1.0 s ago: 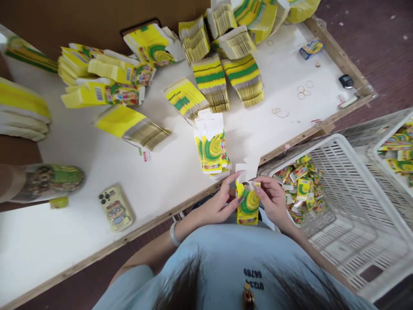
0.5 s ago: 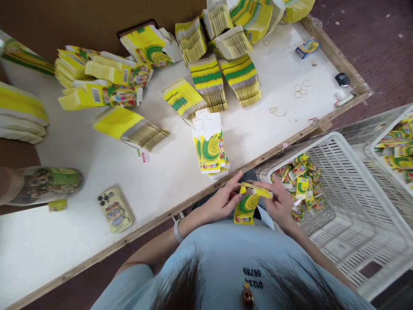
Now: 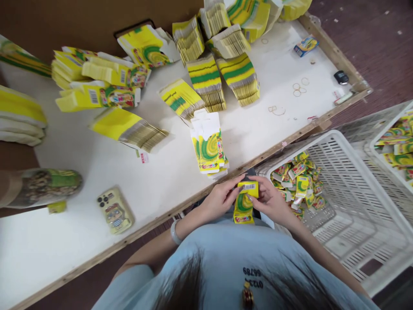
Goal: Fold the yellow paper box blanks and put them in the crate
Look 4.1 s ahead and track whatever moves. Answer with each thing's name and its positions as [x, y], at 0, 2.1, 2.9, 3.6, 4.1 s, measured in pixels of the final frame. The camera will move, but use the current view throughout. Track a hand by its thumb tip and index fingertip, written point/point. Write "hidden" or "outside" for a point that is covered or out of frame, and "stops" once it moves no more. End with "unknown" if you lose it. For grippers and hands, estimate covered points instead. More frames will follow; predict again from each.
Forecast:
yellow paper box: [209, 145] [245, 192] [248, 207] [245, 207] [303, 186]
left hand: [240, 189]/[246, 174] [237, 189]/[235, 166] [239, 194]/[243, 173] [244, 198]/[249, 190] [210, 120]/[197, 105]
right hand: [247, 198]/[245, 180] [253, 179]/[257, 170] [254, 196]/[250, 185] [249, 206]/[242, 185] [310, 172]/[324, 155]

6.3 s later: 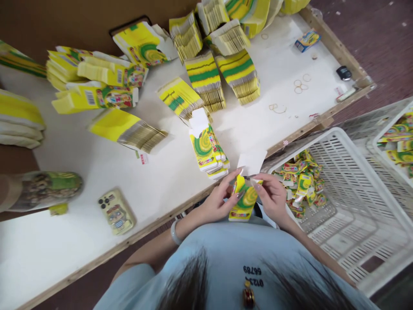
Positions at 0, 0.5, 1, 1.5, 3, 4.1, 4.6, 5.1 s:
yellow paper box: [203, 140] [203, 140] [203, 140] [204, 139] [244, 183] [244, 205] [309, 182] hidden
yellow paper box: hidden hidden hidden hidden [203, 141] [203, 141] [204, 140] [222, 131]
left hand: [240, 197]/[242, 173] [237, 192]/[247, 177] [237, 192]/[246, 174] [211, 111]/[199, 107] [238, 181]/[242, 167] [237, 193]/[243, 177] [212, 127]/[200, 108] [207, 111]/[213, 120]
right hand: [254, 185]/[251, 182] [250, 213]/[243, 188] [249, 200]/[239, 184] [314, 166]/[332, 155] [255, 170]/[257, 162] [245, 205]/[241, 185] [311, 171]/[315, 164] [252, 158]/[272, 133]

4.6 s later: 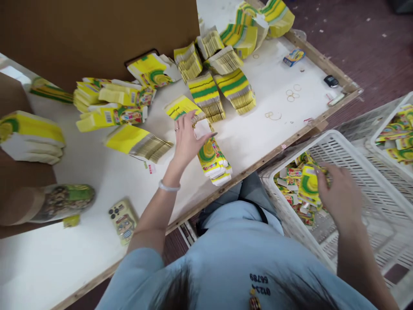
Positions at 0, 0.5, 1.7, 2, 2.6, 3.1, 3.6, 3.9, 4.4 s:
yellow paper box: [207, 148] [222, 138] [248, 201] [249, 206] [247, 208] [302, 179] [316, 188] stops
yellow paper box: hidden hidden [209, 149] [209, 149] [209, 149] [210, 150] [216, 141] [238, 155] [244, 163]
left hand: [213, 136]/[202, 120] [209, 121]/[214, 129] [242, 200]/[241, 178] [240, 197]/[244, 181] [241, 195]/[247, 180] [216, 137]/[207, 124] [204, 118]/[210, 115] [227, 156]/[231, 134] [241, 180]/[246, 158]
right hand: [310, 171]/[314, 165] [251, 160]/[266, 136] [253, 188]/[252, 184] [258, 190]/[251, 187] [250, 205]/[245, 189] [306, 170]/[305, 161] [259, 159]/[271, 137] [238, 157]/[241, 142] [253, 153]/[240, 146]

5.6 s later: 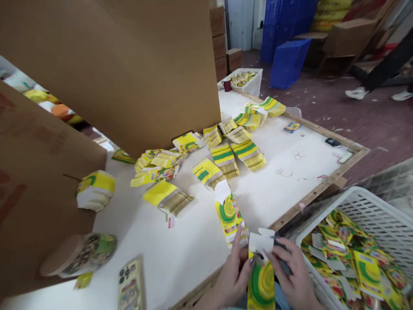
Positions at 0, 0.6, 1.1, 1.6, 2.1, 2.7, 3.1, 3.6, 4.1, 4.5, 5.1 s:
yellow paper box: [261, 277] [268, 257] [273, 241] [369, 271] stops
yellow paper box: [228, 212] [228, 212] [228, 212] [226, 204] [226, 201] [249, 214] [271, 214] [265, 241] [267, 272] [266, 283] [264, 278]

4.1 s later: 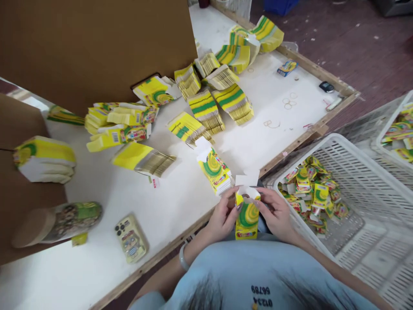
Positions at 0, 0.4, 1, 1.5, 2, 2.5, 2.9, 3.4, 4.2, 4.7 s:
yellow paper box: [247, 214] [247, 221] [245, 218] [320, 183] [325, 196] [325, 196] [325, 196] [325, 196] [325, 196] hidden
yellow paper box: [212, 164] [212, 164] [212, 164] [212, 162] [223, 154] [255, 170] [244, 186] [244, 219] [240, 219] [311, 181]
left hand: [238, 208]/[240, 190] [236, 208]/[239, 186] [238, 205]/[244, 190] [209, 145]/[197, 137] [198, 141]/[204, 143] [256, 207]/[247, 164] [243, 188]/[248, 187] [245, 210]/[243, 196] [235, 202]/[240, 188] [210, 147]/[194, 136]
right hand: [254, 201]/[251, 196] [253, 207]/[247, 198] [251, 212]/[240, 196] [318, 173]/[326, 160] [231, 167]/[237, 143] unknown

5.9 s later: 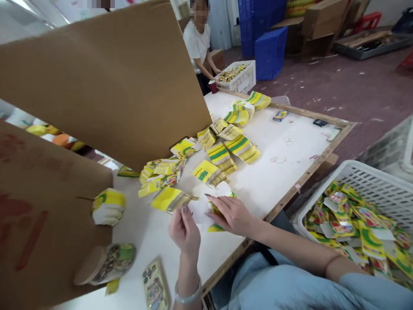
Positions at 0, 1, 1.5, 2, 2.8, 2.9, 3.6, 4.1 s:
yellow paper box: [212, 214] [224, 220] [223, 237] [228, 250] [258, 222] [305, 213] hidden hidden
yellow paper box: hidden hidden hidden [221, 211] [221, 211] [221, 211] [212, 200] [227, 204]
left hand: [188, 209]/[193, 209] [228, 212]/[235, 206] [229, 230]/[229, 221] [230, 245]/[241, 229] [229, 203]/[225, 190] [224, 189]/[214, 180] [201, 191]/[210, 192] [243, 230]/[226, 197]
right hand: [210, 214]/[205, 196] [233, 203]/[234, 201] [243, 227]/[238, 221] [254, 254]/[243, 243] [270, 205]/[263, 204] [302, 196]/[297, 194] [215, 200]/[213, 190] [233, 205]/[223, 196]

